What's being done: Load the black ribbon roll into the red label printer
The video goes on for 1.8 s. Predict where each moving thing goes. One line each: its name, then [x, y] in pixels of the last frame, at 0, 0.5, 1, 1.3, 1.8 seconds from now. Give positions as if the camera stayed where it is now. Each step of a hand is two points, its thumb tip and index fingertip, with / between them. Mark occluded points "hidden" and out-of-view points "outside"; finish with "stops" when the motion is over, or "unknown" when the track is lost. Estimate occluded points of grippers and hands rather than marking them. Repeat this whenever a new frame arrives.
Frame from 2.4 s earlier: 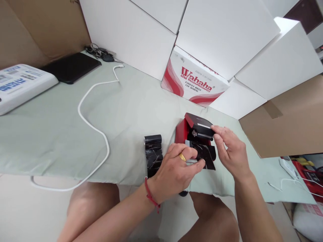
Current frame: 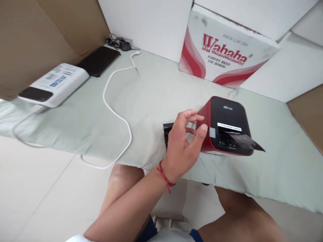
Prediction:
red label printer with black lid: [225, 128] [224, 127] [225, 122] stops
black ribbon roll with loose end: [243, 141] [235, 147] [236, 143] [241, 142] [227, 138]
left hand: [208, 125]/[200, 114] [215, 131]/[203, 112] [213, 131]/[199, 104] [203, 118]/[198, 120] [179, 127]/[179, 122]

